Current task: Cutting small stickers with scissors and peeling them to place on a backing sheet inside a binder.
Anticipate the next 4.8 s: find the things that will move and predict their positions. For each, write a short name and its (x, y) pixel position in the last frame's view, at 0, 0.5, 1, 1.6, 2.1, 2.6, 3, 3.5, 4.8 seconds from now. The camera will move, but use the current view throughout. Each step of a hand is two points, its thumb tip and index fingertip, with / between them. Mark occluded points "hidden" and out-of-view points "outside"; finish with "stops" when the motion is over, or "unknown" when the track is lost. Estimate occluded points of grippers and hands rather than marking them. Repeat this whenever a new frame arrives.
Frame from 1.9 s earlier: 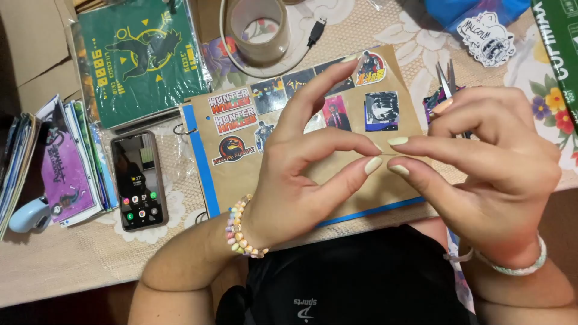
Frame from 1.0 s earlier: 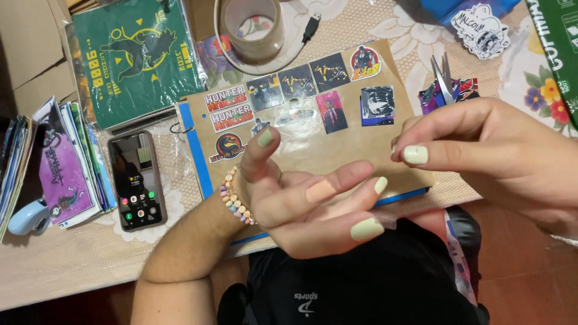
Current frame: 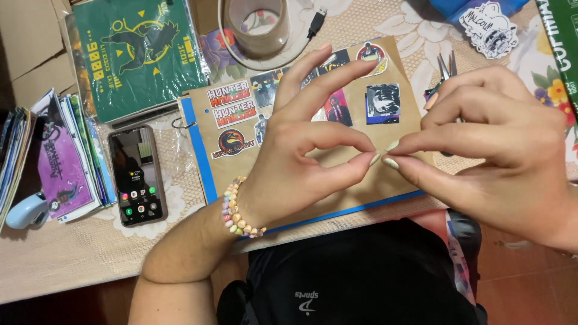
black-handled scissors: (449, 74) (449, 74) (449, 74) (449, 74) (449, 74) (449, 74) (463, 108) (475, 170) (401, 196)
small strip of clear tape: (381, 154) (382, 161) (382, 159) (387, 149) (386, 136) (375, 119) (383, 126) (378, 127) (383, 128)
left hand: (371, 149)/(373, 158) (371, 163)/(374, 162) (369, 163)/(370, 157) (377, 152)/(387, 150) (370, 135)/(380, 137) (362, 127)/(374, 118) (368, 137)/(378, 129) (368, 135)/(371, 127) (371, 138)/(377, 132)
right hand: (387, 151)/(399, 147) (448, 157)/(394, 160) (491, 121)/(405, 167) (398, 156)/(401, 139) (393, 144)/(402, 129) (459, 162)/(467, 131) (463, 135)/(467, 100) (430, 196)/(454, 182) (368, 229)/(391, 203)

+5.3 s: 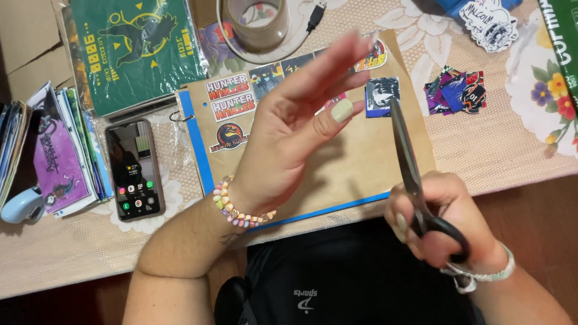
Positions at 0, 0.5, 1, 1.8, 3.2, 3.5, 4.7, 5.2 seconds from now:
black-handled scissors: (414, 187) (404, 194) (487, 105) (471, 96) stops
brown backing sheet with stickers: (312, 128) (312, 128) (312, 128) (311, 141) (304, 135) (304, 135) (313, 141) (311, 124)
black-and-white anime girl sticker: (382, 94) (382, 94) (382, 94) (371, 107) (319, 153) (327, 157) (391, 92) (367, 94)
left hand: (355, 111)/(351, 38) (358, 135)/(326, 15) (348, 122)/(319, 11) (176, 177)/(148, 103) (315, 188)/(306, 178) (313, 200)/(319, 189) (302, 199)/(304, 100) (331, 171)/(319, 78)
right hand: (438, 253)/(411, 226) (486, 235)/(425, 239) (493, 135)/(493, 105) (384, 125)/(394, 112) (367, 179)/(355, 174) (371, 193)/(359, 183) (410, 84)/(420, 60) (377, 85)/(375, 55)

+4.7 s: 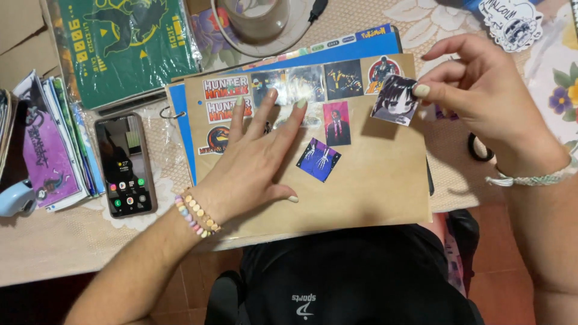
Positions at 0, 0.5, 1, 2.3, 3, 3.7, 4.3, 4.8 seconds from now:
brown backing sheet with stickers: (309, 148) (306, 132) (308, 134) (307, 140) (309, 150) (318, 133) (320, 133) (311, 134)
black-and-white anime girl sticker: (396, 99) (369, 96) (367, 94) (367, 89) stops
left hand: (297, 204)/(301, 104) (328, 179)/(317, 81) (326, 184)/(354, 76) (303, 202)/(359, 107) (331, 227)/(376, 116) (329, 167)/(346, 126) (322, 165)/(334, 128) (314, 155)/(325, 132)
right hand: (417, 88)/(430, 61) (382, 85)/(381, 51) (376, 79)/(376, 50) (377, 99)/(366, 98) (424, 102)/(389, 102) (485, 136)/(502, 111) (385, 152)/(387, 117) (410, 67)/(434, 14)

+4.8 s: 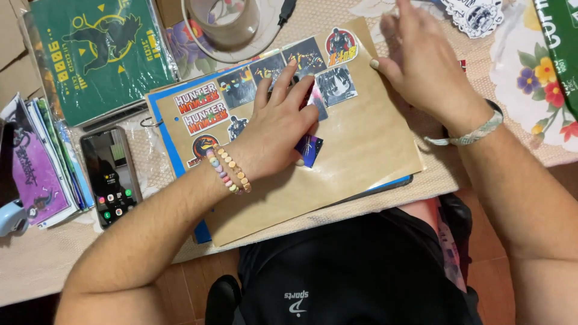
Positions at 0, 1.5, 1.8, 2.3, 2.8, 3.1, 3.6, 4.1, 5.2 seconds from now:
brown backing sheet with stickers: (289, 132) (287, 126) (287, 126) (287, 126) (287, 126) (287, 126) (295, 128) stops
purple skeleton-hands sticker: (309, 150) (335, 194) (321, 199) (321, 198) (304, 205) (274, 218) (241, 149) (211, 174) (206, 173)
left hand: (296, 152)/(304, 129) (332, 220)/(340, 207) (307, 207)/(301, 213) (290, 224)/(311, 222) (288, 228)/(301, 215) (260, 243)/(271, 230) (222, 214)/(169, 140) (227, 206)/(185, 139) (229, 206)/(179, 136)
right hand: (379, 60)/(395, 7) (355, 192)/(354, 199) (349, 200)/(337, 201) (342, 198)/(335, 202) (324, 203)/(311, 204) (296, 221)/(291, 220) (262, 144)/(265, 106) (227, 167)/(227, 137) (226, 166)/(221, 143)

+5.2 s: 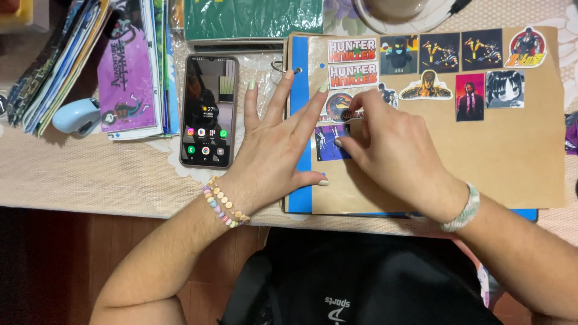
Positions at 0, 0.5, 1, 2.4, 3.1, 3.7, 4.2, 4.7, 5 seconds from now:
bunch of purple and blue stickers: (572, 134) (572, 134) (572, 134) (572, 134) (572, 134) outside outside outside outside
left hand: (324, 185)/(323, 92) (205, 114)/outside outside/(458, 28) (484, 132)/outside (474, 144)/(540, 28) (475, 144)/(532, 34) (462, 145)/(511, 41) (457, 146)/(505, 47) (453, 147)/(496, 48)
right hand: (345, 141)/(353, 115) (381, 139)/(379, 132) (483, 174)/(470, 161) outside outside outside outside outside outside

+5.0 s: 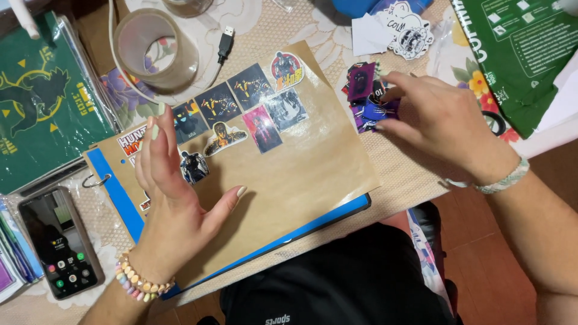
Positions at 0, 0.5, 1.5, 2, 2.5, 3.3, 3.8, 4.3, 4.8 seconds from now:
red and black sticker: hidden hidden hidden (375, 117) (330, 182) (323, 282) (315, 256) (281, 236) (327, 131)
bunch of purple and blue stickers: (372, 113) (375, 107) (409, 136) stops
left hand: (240, 188)/(160, 135) (237, 190)/(153, 140) (237, 195)/(156, 145) (240, 200)/(165, 150) (274, 220)/(263, 206) (301, 275)/(213, 284) (290, 290)/(288, 302) (269, 235)/(223, 211) (306, 180)/(256, 79)
right hand: (378, 128)/(387, 75) (372, 130)/(385, 58) (423, 122)/(400, 74) (393, 117)/(379, 63) (364, 184)/(361, 172) (327, 251)/(326, 258) (328, 235)/(321, 239) (297, 227)/(302, 220) (337, 126)/(352, 104)

